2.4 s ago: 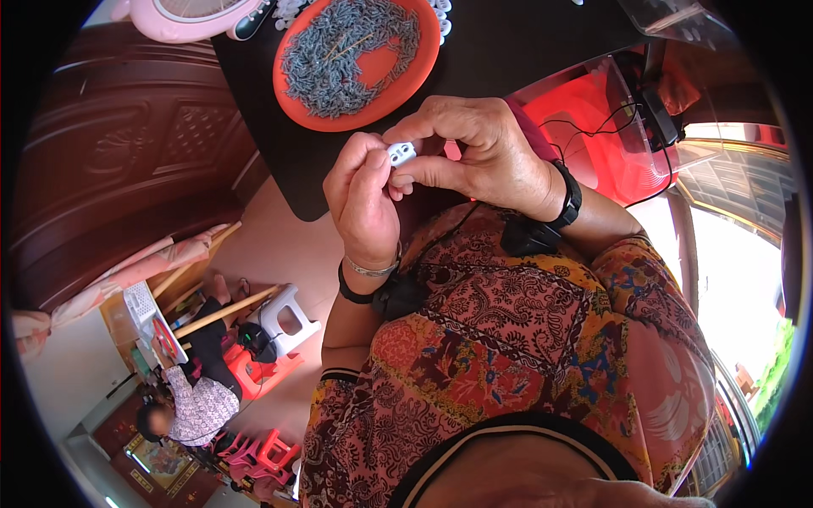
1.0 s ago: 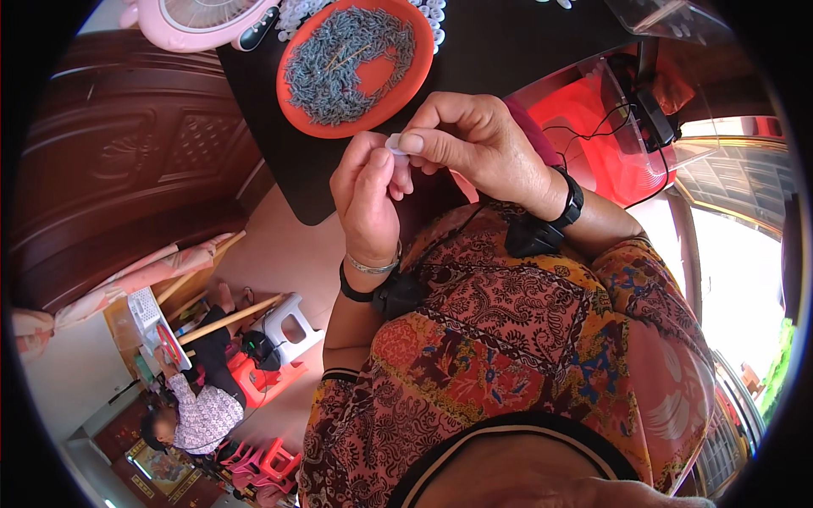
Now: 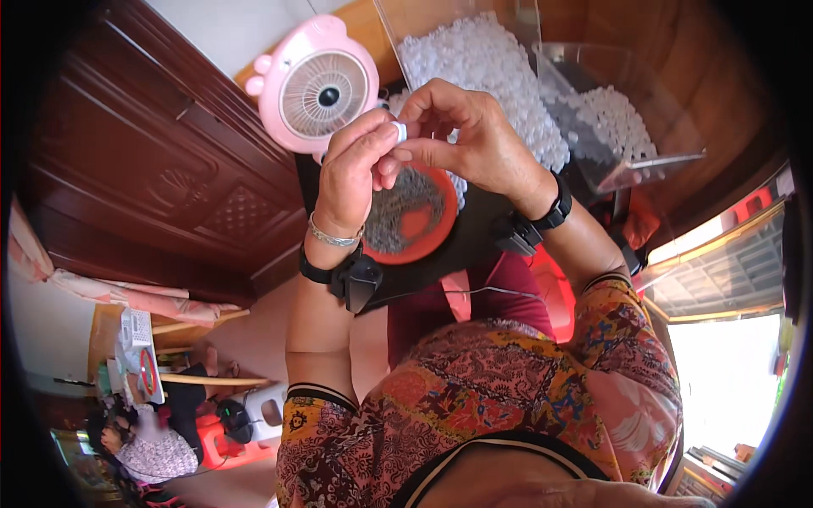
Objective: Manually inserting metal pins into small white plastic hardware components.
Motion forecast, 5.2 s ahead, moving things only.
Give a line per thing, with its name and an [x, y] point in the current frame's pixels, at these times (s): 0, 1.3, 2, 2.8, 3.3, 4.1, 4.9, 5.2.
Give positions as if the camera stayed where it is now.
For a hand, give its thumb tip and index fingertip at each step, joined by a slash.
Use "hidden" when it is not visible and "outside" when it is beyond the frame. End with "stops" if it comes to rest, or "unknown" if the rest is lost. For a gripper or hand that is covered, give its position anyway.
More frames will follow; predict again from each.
small white plastic assembly: [399, 132] [410, 149] [446, 207] [593, 205] hidden hidden hidden hidden
left hand: [388, 123]/[396, 145] [394, 144]/[411, 159] [429, 197]/[437, 214] [408, 349]/[447, 282] [333, 352]/[371, 361] [90, 278]/[116, 292] [140, 383]/[151, 395] [154, 434]/[169, 440]
right hand: [405, 151]/[410, 124] [410, 171]/[410, 140] [437, 221]/[450, 206] [587, 209]/[592, 198] [593, 229]/[594, 223] [595, 228]/[595, 225] [514, 153]/[512, 147] [510, 153]/[504, 150]

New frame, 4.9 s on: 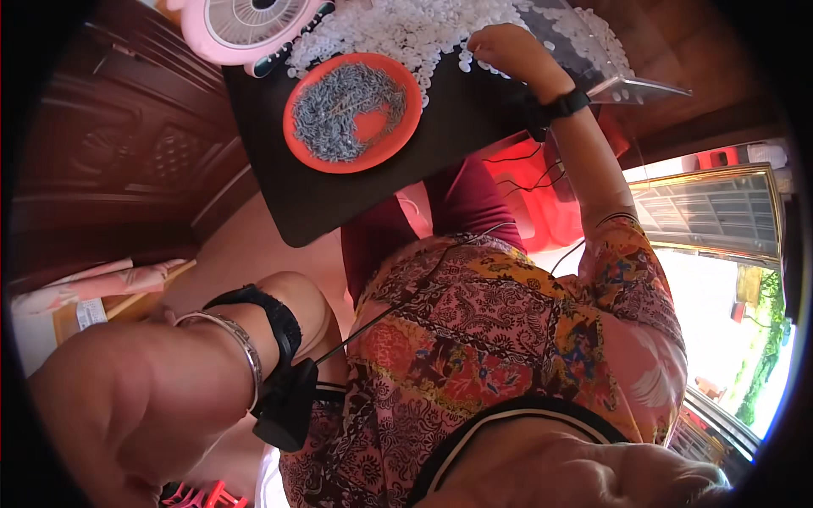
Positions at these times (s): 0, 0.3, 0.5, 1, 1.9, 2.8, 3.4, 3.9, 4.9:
small white plastic component: hidden hidden hidden hidden [416, 39] [342, 60] [322, 58] [309, 58] [320, 59]
right hand: [478, 51]/[474, 45] [471, 51]/[463, 48] [471, 53]/[461, 48] [476, 62]/[476, 61] [425, 40]/[419, 43] [351, 63]/[355, 64] [362, 85]/[362, 84] [367, 89]/[365, 85] [349, 62]/[342, 59]

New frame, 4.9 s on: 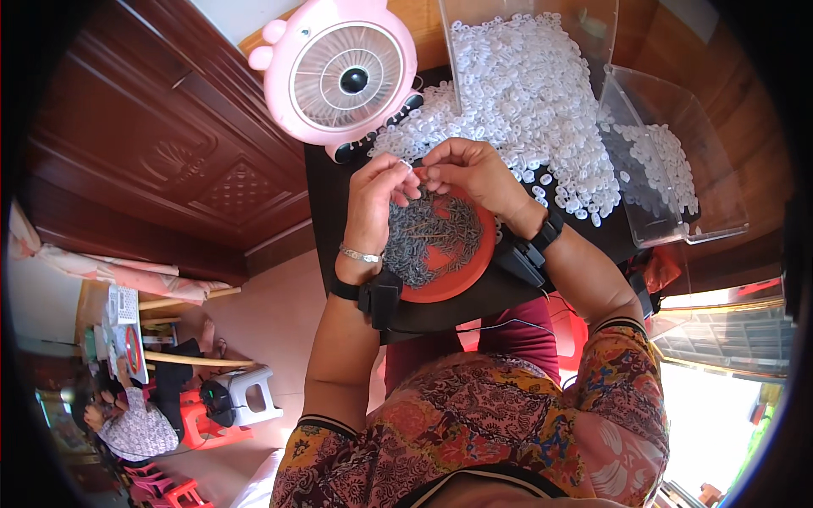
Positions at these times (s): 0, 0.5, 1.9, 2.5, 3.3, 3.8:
small white plastic component: [405, 164] [418, 176] [415, 172] [426, 177] [426, 179] [416, 179]
left hand: [399, 164]/[410, 178] [409, 173]/[424, 181] [403, 170]/[419, 181] [422, 179]/[429, 183] [421, 179]/[431, 189] [410, 178]/[411, 197]
right hand: [433, 172]/[426, 167] [429, 171]/[421, 165] [430, 171]/[432, 175] [434, 164]/[438, 174] [429, 171]/[429, 178] [442, 202]/[436, 195]

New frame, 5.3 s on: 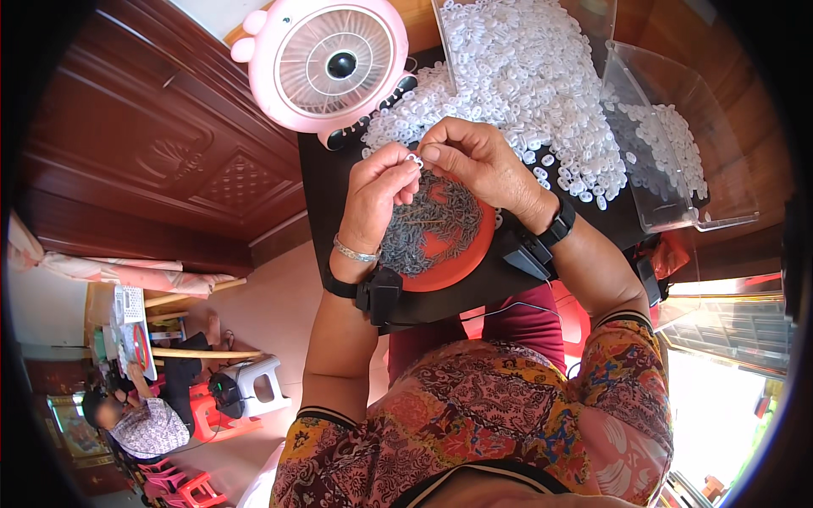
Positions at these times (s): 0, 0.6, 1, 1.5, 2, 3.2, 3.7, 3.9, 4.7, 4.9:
small white plastic component: [414, 160] [417, 160] [414, 158] [417, 157] [418, 157] [403, 147] [408, 151] stops
left hand: [411, 162]/[415, 178] [416, 163]/[420, 175] [413, 162]/[416, 173] [419, 161]/[421, 176] [420, 160]/[420, 177] [403, 150]/[408, 166] [403, 152]/[413, 166] stops
right hand: [428, 152]/[424, 157] [426, 152]/[427, 158] [426, 148]/[426, 157] [425, 151]/[425, 159] [426, 154]/[425, 161] [466, 144]/[464, 139] [438, 145]/[431, 147] [429, 158]/[418, 154] [432, 149]/[428, 143] [435, 140]/[430, 134]

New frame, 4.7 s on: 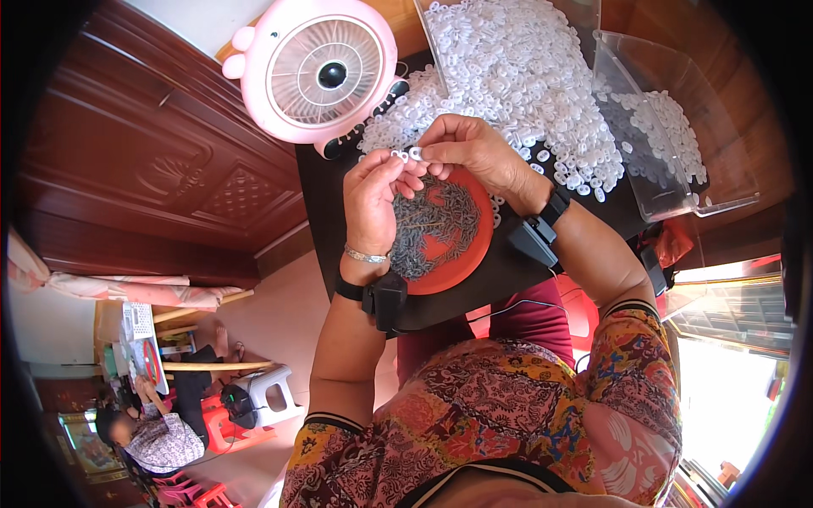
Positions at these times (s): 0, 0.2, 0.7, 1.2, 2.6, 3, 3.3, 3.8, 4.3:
small white plastic component: [400, 155] [403, 157] [410, 161] [412, 163] [412, 161] [415, 168] [417, 168] [420, 170] [415, 166]
left hand: [394, 157]/[411, 165] [403, 161]/[412, 170] [410, 164]/[416, 174] [412, 166]/[417, 172] [405, 161]/[419, 168] stops
right hand: [426, 152]/[421, 147] [428, 143]/[423, 138] [428, 145]/[421, 140] [427, 151]/[417, 142] [417, 179]/[412, 155] [411, 178]/[404, 155] [412, 178]/[406, 158] [415, 179]/[412, 164] [411, 182]/[413, 164]

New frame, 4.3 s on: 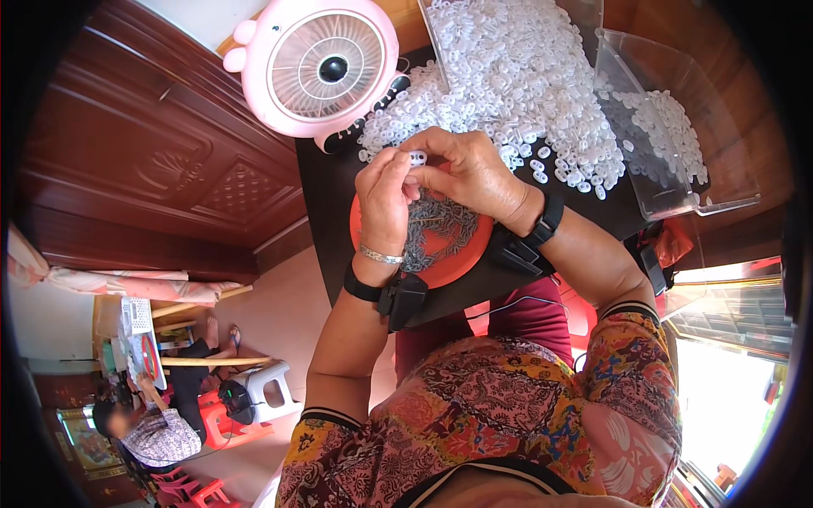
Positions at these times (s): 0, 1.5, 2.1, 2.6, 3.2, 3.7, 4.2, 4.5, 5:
small white plastic component: hidden hidden hidden hidden hidden [418, 148] [412, 154] [412, 157] [396, 150]
right hand: [412, 177]/[415, 159] [453, 104]/[468, 86] [479, 121]/[477, 115] [476, 129]/[476, 128] [467, 128]/[468, 128] [433, 144]/[429, 138] [425, 153]/[415, 146] [426, 153]/[411, 147] [443, 189]/[441, 183]

